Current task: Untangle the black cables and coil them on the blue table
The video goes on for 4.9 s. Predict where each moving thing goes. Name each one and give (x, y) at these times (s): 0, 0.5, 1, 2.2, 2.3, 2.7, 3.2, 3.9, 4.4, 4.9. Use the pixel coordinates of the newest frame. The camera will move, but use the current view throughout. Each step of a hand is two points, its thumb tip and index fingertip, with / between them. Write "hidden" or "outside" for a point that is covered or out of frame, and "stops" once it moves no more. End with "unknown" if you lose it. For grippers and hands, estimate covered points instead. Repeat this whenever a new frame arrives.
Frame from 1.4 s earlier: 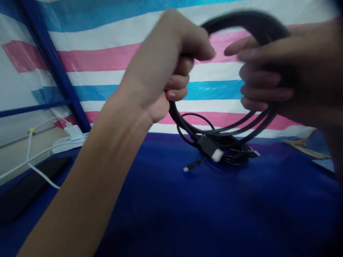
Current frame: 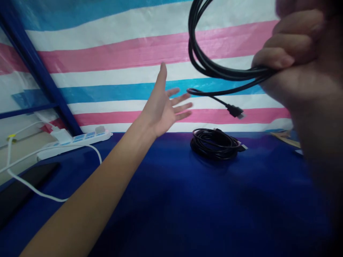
black HDMI cable: (183, 73) (186, 85) (162, 162) (143, 144) stops
black HDMI cable: hidden hidden hidden hidden hidden (225, 136) (218, 135) (207, 132) (191, 144) (207, 132)
left hand: (169, 56)/(191, 82) (175, 70)/(158, 71) (155, 136)/(156, 136) (168, 156)/(174, 144) (175, 163)/(182, 151) (179, 152)/(186, 151) (176, 151)/(183, 153) (180, 141)/(187, 135) (178, 140)/(177, 148) (184, 151)/(182, 141)

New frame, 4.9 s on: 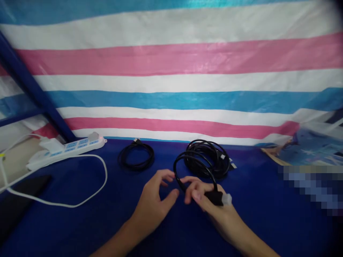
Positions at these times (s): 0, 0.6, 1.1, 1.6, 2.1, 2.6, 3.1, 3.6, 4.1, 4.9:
black HDMI cable: (197, 170) (193, 183) (183, 185) (175, 183) (175, 185) (175, 188) (168, 196) (169, 193) (175, 188) (178, 192)
left hand: (173, 187)/(172, 174) (177, 187)/(183, 179) (161, 179)/(163, 178) (175, 196)/(179, 197) (176, 189)/(175, 186) (175, 184)/(179, 177) (175, 190)/(175, 181) (160, 163)/(159, 165) (170, 185)/(170, 167) (181, 198)/(183, 199)
right hand: (189, 192)/(201, 213) (183, 202)/(179, 186) (171, 207)/(175, 173) (180, 198)/(181, 195) (176, 192)/(175, 196) (182, 192)/(198, 210) (179, 225)/(170, 218) (144, 227)/(141, 215) (182, 193)/(181, 206) (189, 205)/(184, 185)

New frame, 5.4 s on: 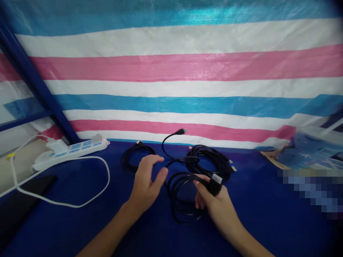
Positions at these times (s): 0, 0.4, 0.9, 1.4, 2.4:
black HDMI cable: (188, 189) (190, 185) (189, 202) (185, 199) (182, 197)
left hand: (169, 172)/(166, 161) (199, 206)/(198, 204) (190, 195)/(184, 222) (184, 184)/(166, 201) (204, 216)/(189, 230)
right hand: (192, 179)/(185, 179) (194, 178)/(191, 174) (189, 225)/(185, 224) (185, 198)/(188, 202) (192, 205)/(187, 192)

